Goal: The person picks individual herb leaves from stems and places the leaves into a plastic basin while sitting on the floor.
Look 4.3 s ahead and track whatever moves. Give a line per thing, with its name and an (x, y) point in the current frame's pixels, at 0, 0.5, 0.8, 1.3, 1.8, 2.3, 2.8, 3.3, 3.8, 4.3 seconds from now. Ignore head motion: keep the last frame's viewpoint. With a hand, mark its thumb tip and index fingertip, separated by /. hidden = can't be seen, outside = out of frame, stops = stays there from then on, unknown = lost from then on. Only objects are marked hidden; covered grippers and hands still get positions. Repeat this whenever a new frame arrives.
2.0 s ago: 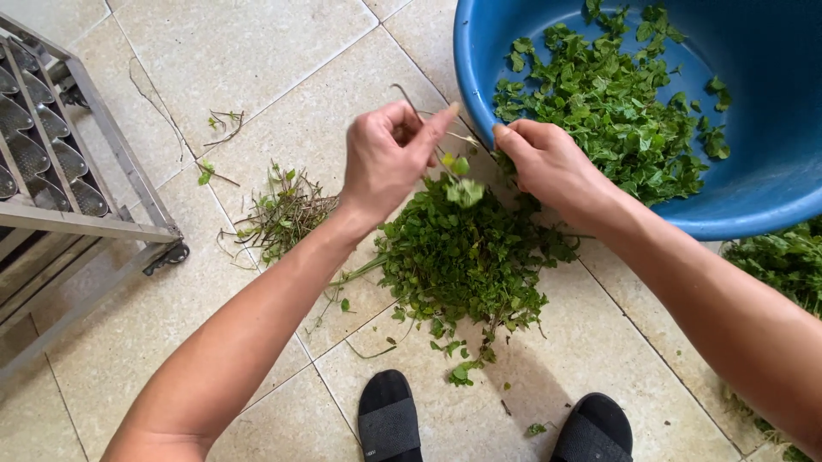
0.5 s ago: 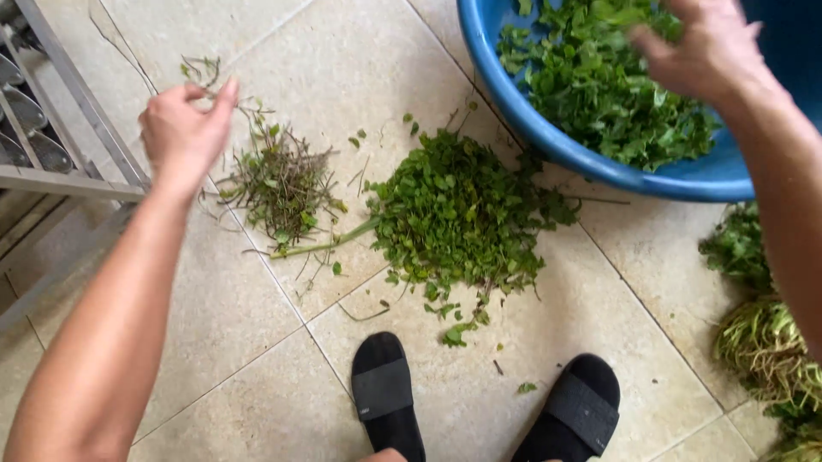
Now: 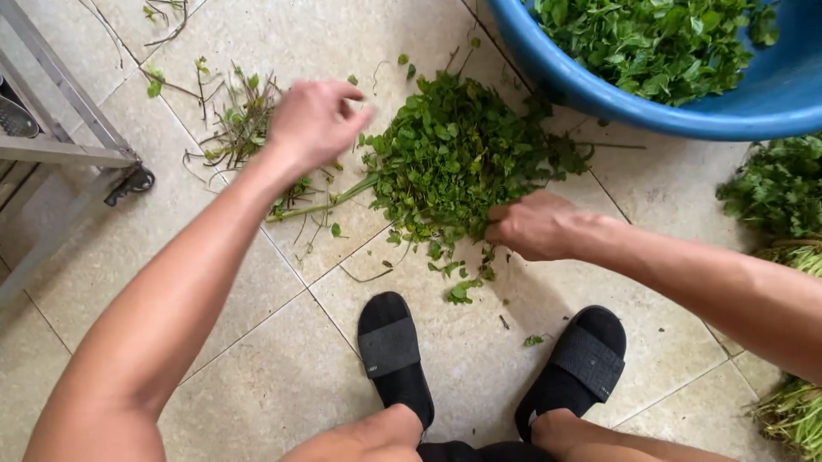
large leafy herb sprig: (489, 231) (481, 180) (483, 132) (474, 123) (483, 92) (477, 117) (480, 113) (492, 103) (482, 117) (484, 103)
left hand: (366, 107)/(363, 103) (465, 127)/(469, 105) (497, 74)/(497, 69) (452, 72)/(445, 84) (461, 145)/(465, 133) (476, 123)/(474, 86) (476, 52)/(480, 53) (470, 39)/(462, 50) (480, 47)/(474, 56) (467, 24)/(466, 21)
right hand: (503, 237)/(502, 242) (483, 160)/(476, 152) (507, 107)/(485, 102) (508, 64)/(500, 63) (519, 45)/(502, 42) (504, 66)/(488, 64) (506, 70)/(477, 52) (504, 62)/(505, 69) (535, 24)/(528, 42) (492, 80)/(493, 78)

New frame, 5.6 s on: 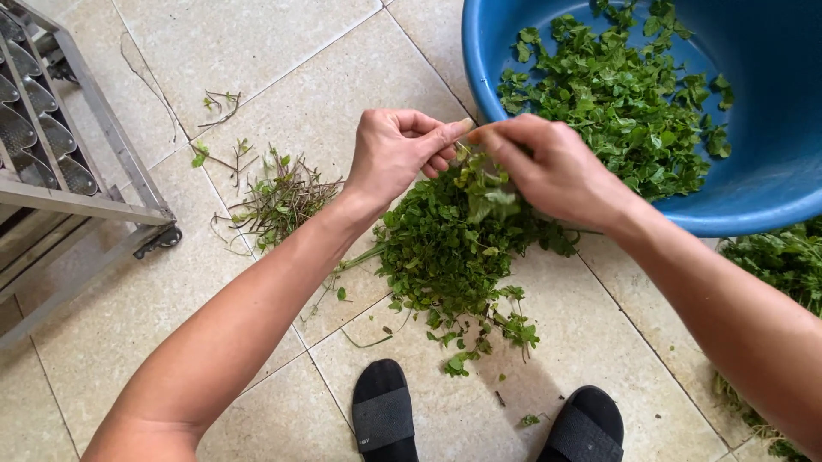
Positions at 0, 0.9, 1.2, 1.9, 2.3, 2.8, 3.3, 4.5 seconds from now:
large leafy herb sprig: (480, 177) (483, 181) (487, 178) (481, 169) (480, 170) (471, 162) (466, 155) (461, 145)
left hand: (462, 126)/(452, 140) (463, 129)/(447, 151) (473, 137)/(467, 153) (456, 125)/(452, 143) (458, 129)/(460, 140) (452, 118)/(451, 135) (442, 104)/(436, 135) (443, 98)/(439, 122)
right hand: (487, 145)/(474, 140) (474, 165)/(477, 159) (476, 161)/(492, 163) (482, 143)/(483, 146) (511, 130)/(508, 137) (482, 168)/(483, 159) (512, 121)/(503, 142) (475, 165)/(478, 157)

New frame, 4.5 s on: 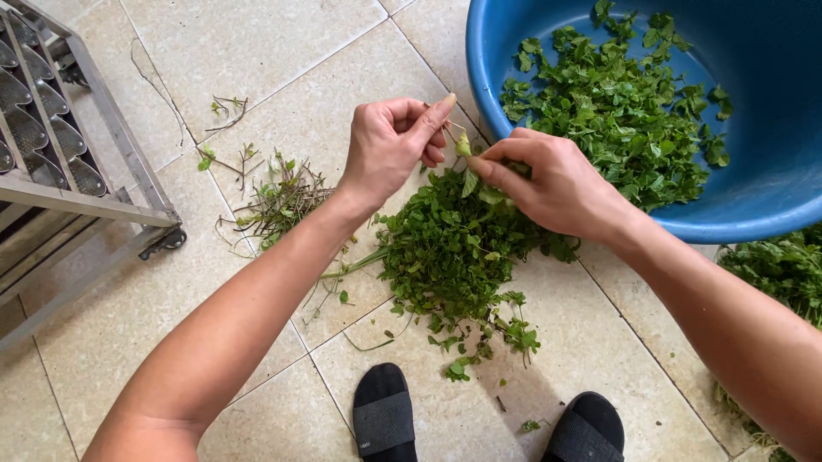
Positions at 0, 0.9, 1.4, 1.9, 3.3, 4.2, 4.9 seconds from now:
large leafy herb sprig: (465, 151) (470, 155) (466, 158) (472, 148) (467, 123) (459, 117) (455, 112)
left hand: (448, 106)/(444, 130) (460, 124)/(448, 127) (464, 136)/(456, 140) (470, 121)/(470, 120) (476, 130)/(482, 120) (472, 131)/(469, 124) (464, 121)/(456, 116)
right hand: (478, 171)/(482, 163) (507, 135)/(502, 140) (481, 169)/(485, 163) (487, 157)/(486, 164) (490, 152)/(485, 166) (488, 145)/(483, 158) (496, 140)/(487, 138)

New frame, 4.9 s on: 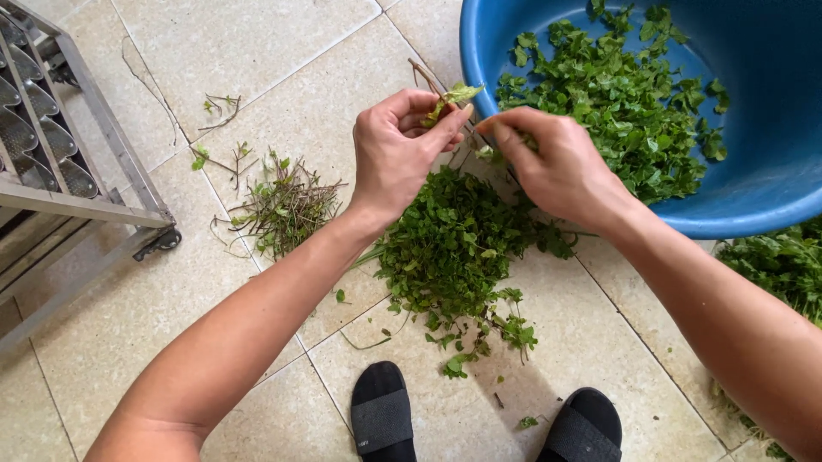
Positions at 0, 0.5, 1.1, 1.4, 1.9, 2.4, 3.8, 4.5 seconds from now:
large leafy herb sprig: (452, 103) (442, 120) hidden hidden hidden hidden hidden hidden
thin herb sprig: hidden hidden (436, 236) (423, 225) (466, 200) (469, 165) hidden hidden
herb sprig with pale stem: (516, 332) (516, 332) (516, 332) (516, 332) (516, 332) (516, 332) (499, 211) (476, 174)
left hand: (461, 111)/(453, 106) (452, 129)/(444, 125) (324, 188)/(322, 181) (390, 191)/(390, 187) (463, 212)/(471, 181) (465, 137)/(457, 139) (438, 211)/(443, 209) (458, 154)/(468, 159)
right hand: (495, 131)/(486, 128) (477, 136)/(472, 149) (436, 241)/(441, 235) (446, 209)/(462, 202) (486, 181)/(492, 170) (473, 174)/(464, 191) (502, 218)/(499, 216) (524, 155)/(531, 119)

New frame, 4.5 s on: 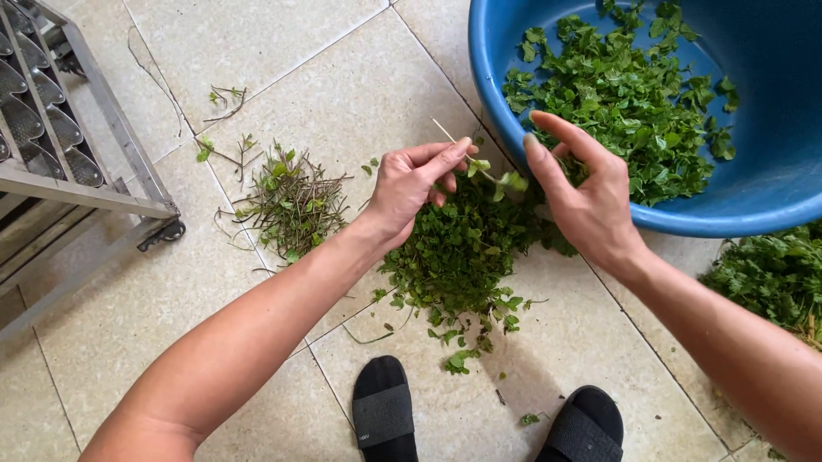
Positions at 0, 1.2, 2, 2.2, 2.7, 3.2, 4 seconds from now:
herb sprig with pale stem: (480, 167) (484, 147) (476, 147) (482, 150) hidden hidden hidden
small herb sprig: hidden hidden hidden hidden (491, 229) (473, 227) (472, 179)
left hand: (461, 146)/(471, 152) (473, 128)/(477, 132) (460, 124)/(469, 130) (455, 120)/(465, 126) (295, 160)/(295, 172) (450, 225)/(454, 214) (472, 167)/(474, 168)
right hand: (529, 148)/(537, 111) (507, 144)/(496, 148) (493, 162)/(478, 173) (499, 154)/(487, 173) (497, 227)/(499, 235) (496, 243)/(505, 244) (488, 188)/(473, 201)

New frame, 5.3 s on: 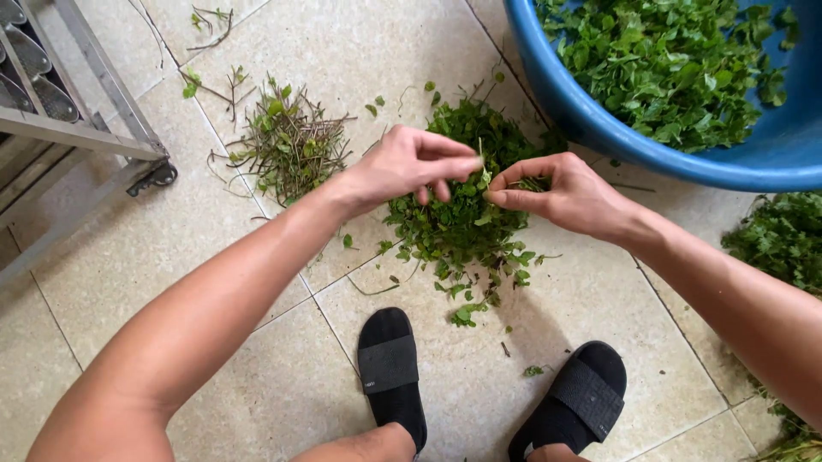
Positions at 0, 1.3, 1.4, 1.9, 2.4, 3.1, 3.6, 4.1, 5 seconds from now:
short herb sprig: hidden (494, 242) (493, 237) (489, 189) (494, 148) (423, 98) hidden hidden hidden
small leafy herb sprig: hidden hidden hidden hidden hidden hidden (477, 250) (487, 177) (274, 106)
left hand: (472, 169)/(471, 157) (319, 134)/(299, 114) (353, 141)/(354, 126) (480, 192)/(495, 168) (483, 141)/(489, 144) (411, 96)/(406, 103) (358, 153)/(363, 152) (483, 149)/(482, 157) (280, 112)/(280, 130)
right hand: (494, 201)/(494, 198) (494, 245)/(493, 236) (497, 243)/(498, 238) (495, 197)/(495, 201) (508, 134)/(484, 148) (472, 215)/(491, 233) (482, 250)/(480, 243) (493, 165)/(471, 173) (480, 286)/(489, 282)

